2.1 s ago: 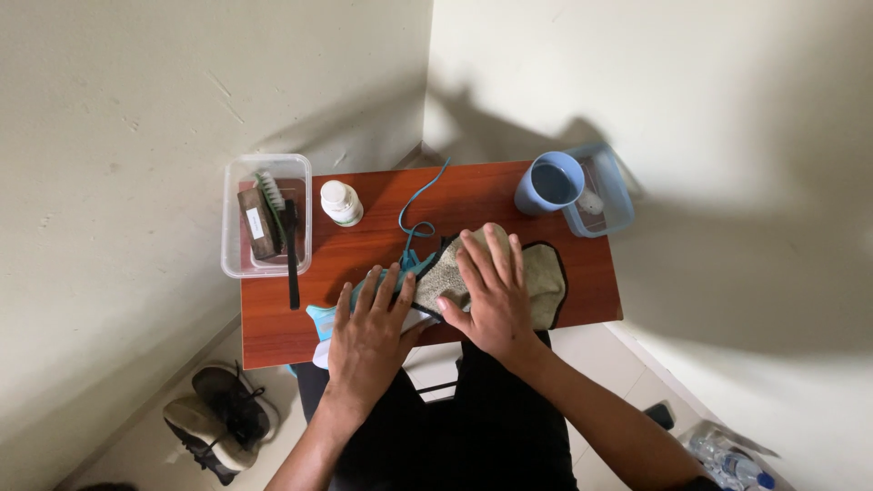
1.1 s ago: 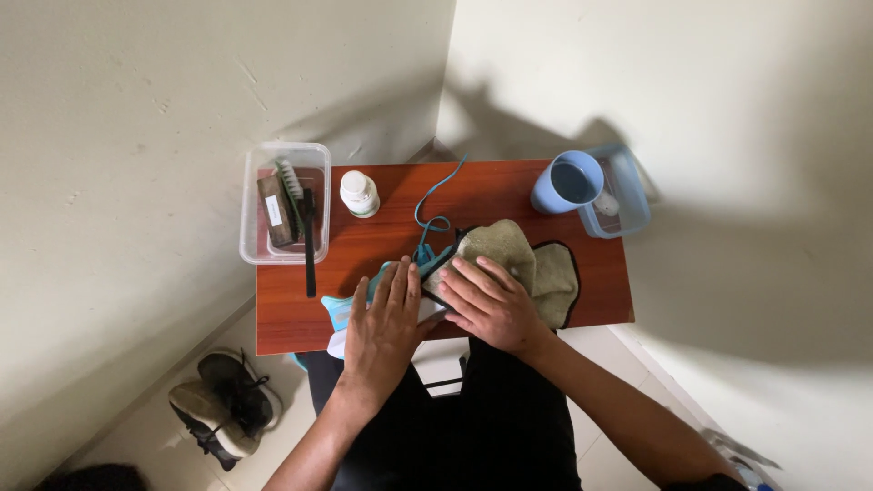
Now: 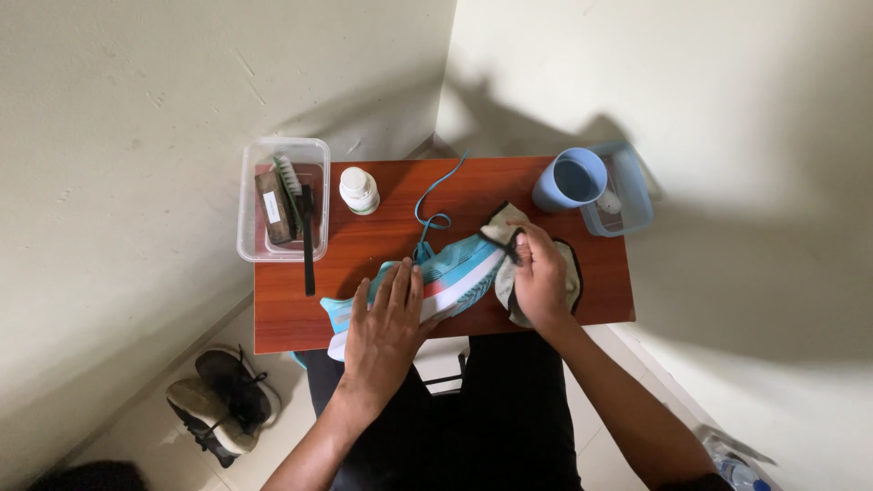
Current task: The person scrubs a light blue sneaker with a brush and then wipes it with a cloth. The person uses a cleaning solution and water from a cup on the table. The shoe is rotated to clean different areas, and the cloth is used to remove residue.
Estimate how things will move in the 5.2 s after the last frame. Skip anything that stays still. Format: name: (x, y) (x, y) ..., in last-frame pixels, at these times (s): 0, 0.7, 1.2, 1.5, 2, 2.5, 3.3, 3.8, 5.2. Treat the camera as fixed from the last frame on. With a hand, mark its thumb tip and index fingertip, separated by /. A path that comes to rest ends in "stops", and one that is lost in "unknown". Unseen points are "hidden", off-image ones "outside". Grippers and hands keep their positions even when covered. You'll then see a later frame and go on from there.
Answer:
light blue sneaker: (428, 284) (426, 286) (428, 287) (426, 286) (427, 283) (418, 275) (420, 277) (428, 280) (450, 333)
beige cloth with black trim: (529, 266) (526, 260) (519, 270) (522, 268) (539, 277) (521, 281) (524, 275) (544, 269) (547, 281)
left hand: (435, 321)/(418, 270) (441, 320)/(418, 272) (442, 329)/(418, 278) (432, 326)/(420, 287) (430, 317)/(422, 281) (420, 322)/(416, 266) (412, 319)/(417, 279) (424, 322)/(429, 286) (471, 394)/(436, 340)
right hand: (521, 234)/(511, 226) (500, 274)/(478, 256) (455, 329)/(445, 325) (516, 325)/(513, 329) (578, 273)/(581, 255) (438, 319)/(427, 313) (510, 294)/(502, 287) (515, 311)/(511, 276) (457, 428)/(522, 370)

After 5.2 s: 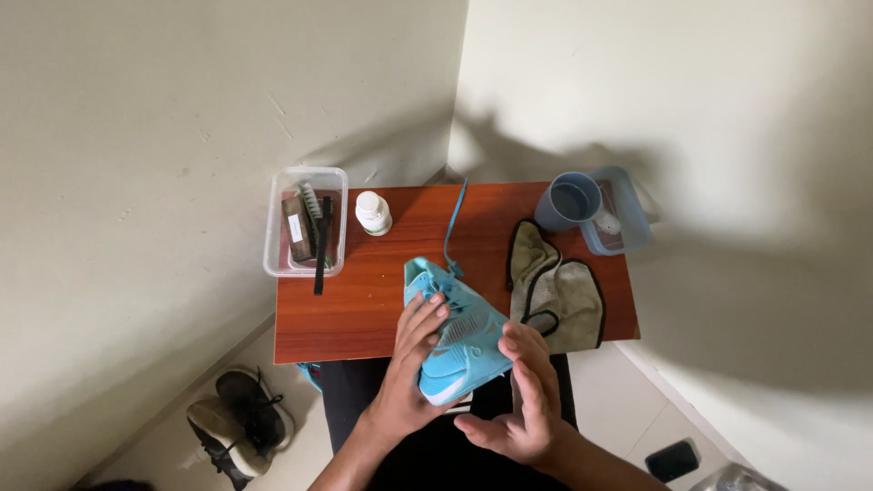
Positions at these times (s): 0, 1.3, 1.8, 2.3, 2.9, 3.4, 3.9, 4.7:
light blue sneaker: (456, 331) (424, 356) (416, 335) (437, 324) (544, 291) (554, 287) (524, 303) (455, 346)
black long-handled brush: (322, 245) (322, 245) (330, 232) (442, 204) (655, 253) (613, 239) (651, 223) (570, 325)
left hand: (475, 391)/(442, 335) (462, 435)/(430, 388) (441, 405)/(438, 384) (475, 397)/(456, 348) (582, 340)/(574, 300) (591, 336)/(590, 293) (548, 354)/(525, 310) (533, 409)/(510, 366)
right hand: (463, 423)/(520, 363) (347, 278)/(317, 260) (321, 240)/(323, 237) (458, 222)/(446, 215) (664, 278)/(658, 273) (621, 253)/(625, 258) (670, 252)/(657, 231) (545, 325)/(596, 327)

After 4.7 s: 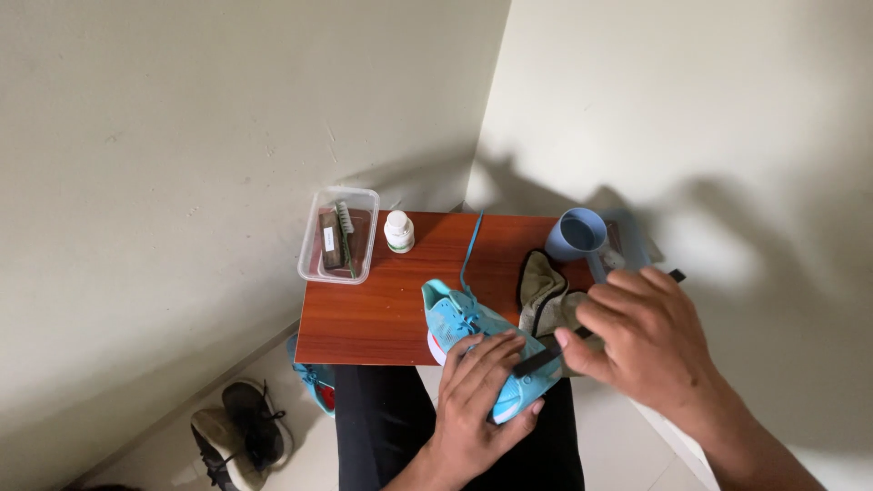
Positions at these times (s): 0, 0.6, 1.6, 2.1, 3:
light blue sneaker: (477, 338) (485, 340) (493, 328) stops
black long-handled brush: (580, 333) (576, 354) (595, 350) (612, 332) (591, 366)
left hand: (544, 398)/(524, 361) (551, 401)/(533, 367) (550, 378)/(531, 339) (552, 374)/(532, 339) (545, 392)/(527, 344)
right hand: (558, 328)/(603, 335) (551, 349)/(603, 355) (570, 349)/(618, 356) (586, 324)/(632, 334) (569, 363)/(606, 367)

